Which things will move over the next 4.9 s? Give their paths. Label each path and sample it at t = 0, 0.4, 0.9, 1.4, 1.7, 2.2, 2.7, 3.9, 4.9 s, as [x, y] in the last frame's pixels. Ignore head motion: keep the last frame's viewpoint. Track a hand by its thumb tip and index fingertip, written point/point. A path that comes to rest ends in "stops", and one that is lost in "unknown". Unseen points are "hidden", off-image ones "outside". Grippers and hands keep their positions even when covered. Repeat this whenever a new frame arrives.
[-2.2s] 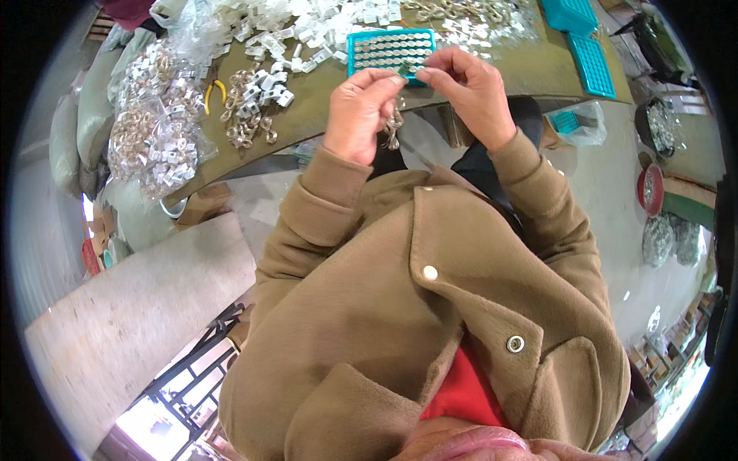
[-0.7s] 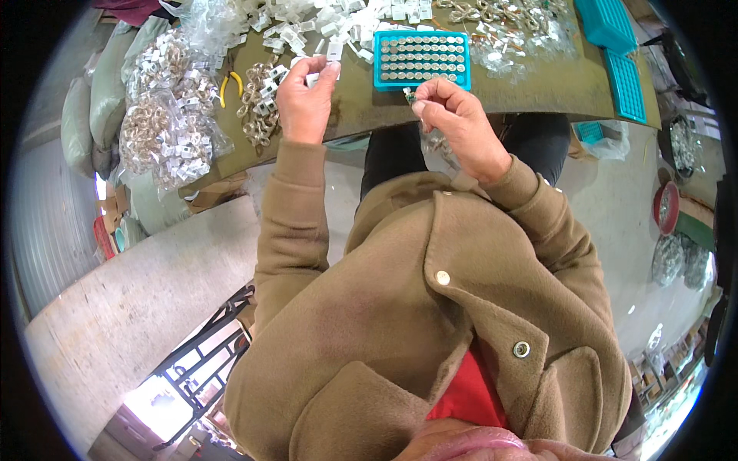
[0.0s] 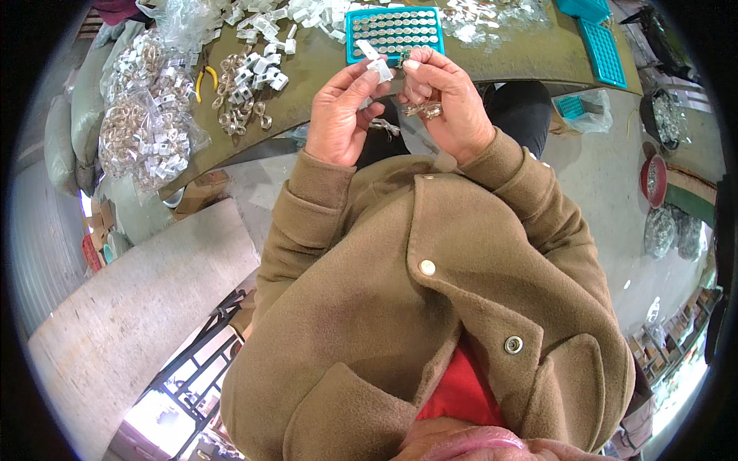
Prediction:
coiled LED wire with small circuit board: [423, 109] [420, 120] [414, 113] [404, 109] [416, 106] [415, 117] [412, 110] [430, 111] [416, 109]
white hinged plastic battery case: [376, 65] [383, 57] [381, 51] [379, 51] [386, 49] [380, 67] [367, 66] [403, 91] [396, 67]
assembled LED string with white case: [371, 114] [356, 95] hidden hidden hidden hidden [354, 108] hidden hidden
left hand: [371, 74]/[376, 60] [380, 74]/[376, 54] [376, 68]/[377, 51] [376, 67]/[375, 50] [377, 67]/[377, 46] [376, 67]/[380, 67] [356, 67]/[367, 61] [406, 101]/[413, 97] [393, 82]/[401, 73]
right hand: [412, 63]/[412, 63] [402, 73]/[404, 76] [396, 71]/[393, 66] [397, 70]/[395, 56] [396, 72]/[398, 73] [398, 88]/[393, 77] [402, 82]/[393, 71] [431, 47]/[431, 41] [419, 58]/[423, 47]

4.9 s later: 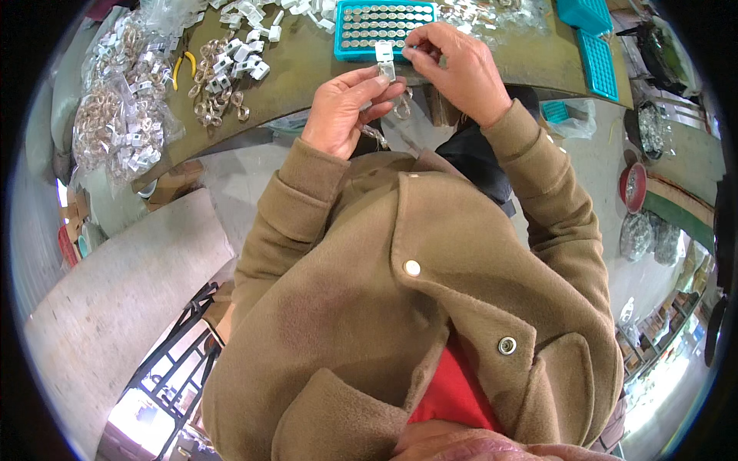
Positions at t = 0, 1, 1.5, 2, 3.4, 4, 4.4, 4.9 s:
coiled LED wire with small circuit board: [402, 107] [410, 101] [397, 114] hidden hidden [431, 131] [427, 146] [442, 135]
white hinged plastic battery case: [385, 62] [391, 62] [394, 58] [401, 63] [408, 86] [431, 96] [431, 98] [438, 92]
assembled LED string with white case: hidden [378, 102] hidden hidden [387, 123] [401, 123] [410, 123] [419, 118]
left hand: [381, 77]/[390, 69] [388, 69]/[396, 70] [391, 74]/[399, 70] [400, 82]/[404, 71] [390, 78]/[406, 88] [422, 93]/[437, 99] [415, 88]/[438, 101] [424, 84]/[441, 94]
right hand: [412, 54]/[417, 44] [437, 31]/[432, 19] [424, 52]/[422, 42] [413, 81]/[411, 77] [409, 96]/[401, 71] [476, 75]/[487, 55] [479, 86]/[485, 71] [485, 68]/[482, 53]

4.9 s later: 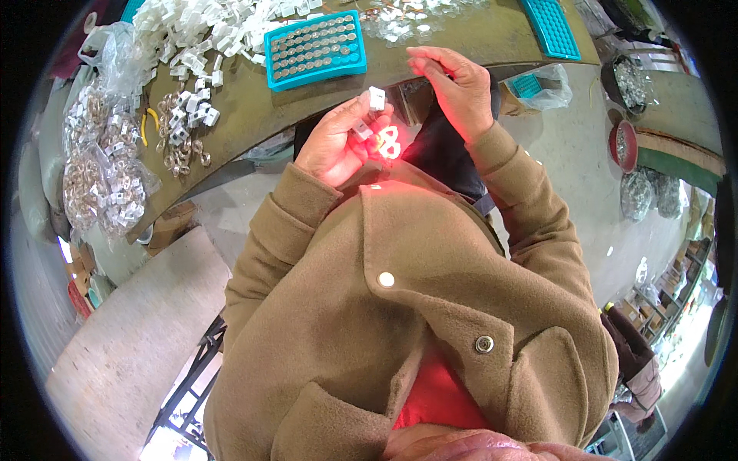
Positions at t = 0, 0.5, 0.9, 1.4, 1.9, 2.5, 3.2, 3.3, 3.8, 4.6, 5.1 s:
coiled LED wire with small circuit board: [389, 142] [378, 145] [364, 148] [351, 166] hidden hidden hidden hidden hidden hidden hidden
white hinged plastic battery case: [376, 99] [364, 96] [354, 100] [355, 118] [191, 99] hidden hidden hidden hidden hidden hidden
assembled LED string with white case: [362, 130] [352, 132] [340, 133] [254, 122] [179, 121] hidden hidden hidden hidden hidden hidden
coiled LED wire with small circuit board: hidden hidden hidden hidden hidden outside [337, 73] [337, 77] [327, 99] [349, 105] [325, 116]
white hinged plastic battery case: hidden hidden hidden hidden hidden hidden hidden hidden hidden [236, 52] [294, 70]
left hand: [359, 95]/[380, 100] [351, 93]/[368, 92] [343, 95]/[353, 101] [358, 118]/[359, 123] [190, 100]/[190, 94] [158, 116]/[155, 102] [335, 86]/[331, 86] [336, 84]/[334, 83] [335, 84]/[336, 82] [237, 49]/[234, 54] [289, 94]/[290, 73]
right hand: [421, 61]/[415, 47] [375, 88]/[367, 82] [374, 98]/[367, 94] [367, 114]/[366, 111] [384, 13]/[385, 7] outside [349, 58]/[345, 41] [349, 59]/[349, 46] [345, 73]/[348, 69] [338, 77]/[346, 76] [302, 83]/[306, 78]

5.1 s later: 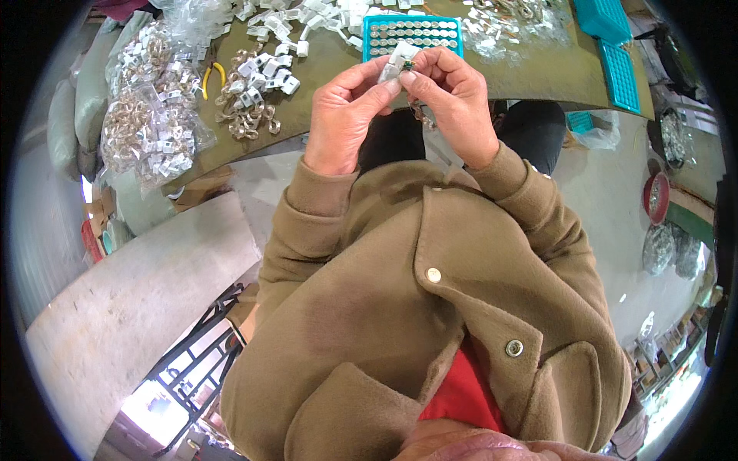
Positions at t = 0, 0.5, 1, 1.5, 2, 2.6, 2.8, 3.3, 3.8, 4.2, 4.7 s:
coiled LED wire with small circuit board: [423, 114] [445, 123] [453, 126] [447, 123] [450, 127] [429, 122] [430, 120] [445, 129] [433, 113] [437, 114] hidden
white hinged plastic battery case: [398, 61] [410, 74] [412, 67] [415, 61] [410, 69] [386, 73] [392, 76] [420, 104] [408, 79] [415, 73] [417, 79]
left hand: [390, 83]/[391, 63] [400, 88]/[405, 72] [404, 85]/[405, 63] [407, 80]/[407, 60] [408, 78]/[410, 72] [372, 75]/[389, 71] [380, 83]/[396, 80] [422, 117]/[427, 112] [402, 92]/[412, 87] [407, 91]/[418, 81] [410, 96]/[416, 82]
right hand: [407, 76]/[411, 72] [428, 82]/[429, 79] [433, 82]/[429, 84] [425, 83]/[424, 82] [427, 90]/[424, 82] [423, 100]/[422, 88] [432, 102]/[435, 90] [450, 55]/[455, 49] [444, 54]/[437, 43] [442, 58]/[442, 50] [430, 94]/[433, 92]

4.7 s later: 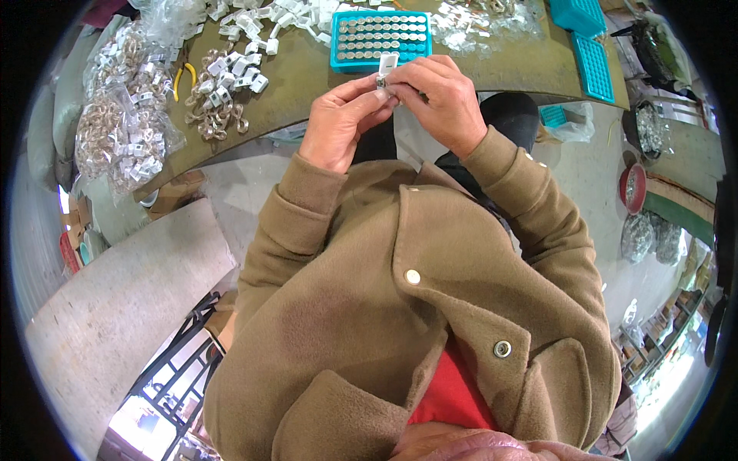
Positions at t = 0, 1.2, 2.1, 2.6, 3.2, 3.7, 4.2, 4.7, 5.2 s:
coiled LED wire with small circuit board: hidden [408, 114] [415, 127] [418, 134] [416, 140] [416, 143] [416, 145] [415, 149] [414, 153]
white hinged plastic battery case: [385, 73] [394, 71] [398, 75] [411, 89] [411, 104] [434, 119] [430, 114] [430, 120] [431, 122]
left hand: [378, 89]/[384, 77] [387, 92]/[396, 86] [389, 91]/[396, 80] [392, 92]/[407, 94] [394, 93]/[414, 109] [428, 114]/[437, 119] [427, 110]/[432, 121] stops
right hand: [398, 86]/[401, 84] [406, 81]/[404, 72] [402, 81]/[392, 76] [415, 77]/[397, 85] [413, 113]/[409, 88] [451, 82]/[457, 55] [444, 91]/[453, 62] [458, 96]/[459, 72] [477, 88]/[475, 82]

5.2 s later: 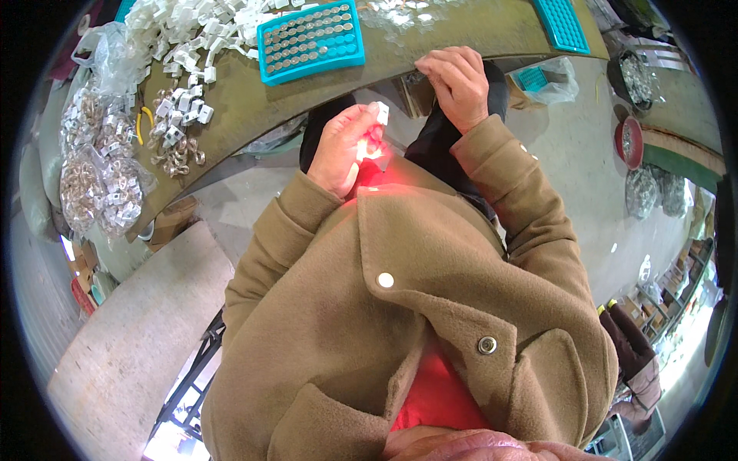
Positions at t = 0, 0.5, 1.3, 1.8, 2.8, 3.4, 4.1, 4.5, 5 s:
coiled LED wire with small circuit board: [369, 150] [376, 144] [356, 140] [357, 146] [361, 149] [364, 151] hidden hidden [321, 101]
white hinged plastic battery case: [381, 113] [372, 91] [359, 92] [361, 94] [364, 100] [375, 102] [331, 61] [289, 42] [319, 39]
left hand: [371, 105]/[382, 114] [353, 85]/[378, 96] [356, 88]/[366, 98] [345, 91]/[363, 97] [354, 95]/[367, 105] [366, 90]/[376, 103] [319, 55]/[335, 62] [276, 35]/[297, 35] [314, 34]/[323, 46]
right hand: [427, 66]/[421, 59] [401, 74]/[389, 72] [381, 92]/[376, 85] [385, 89]/[378, 76] [379, 97]/[373, 91] [385, 95]/[381, 94] [348, 56]/[342, 52] outside outside

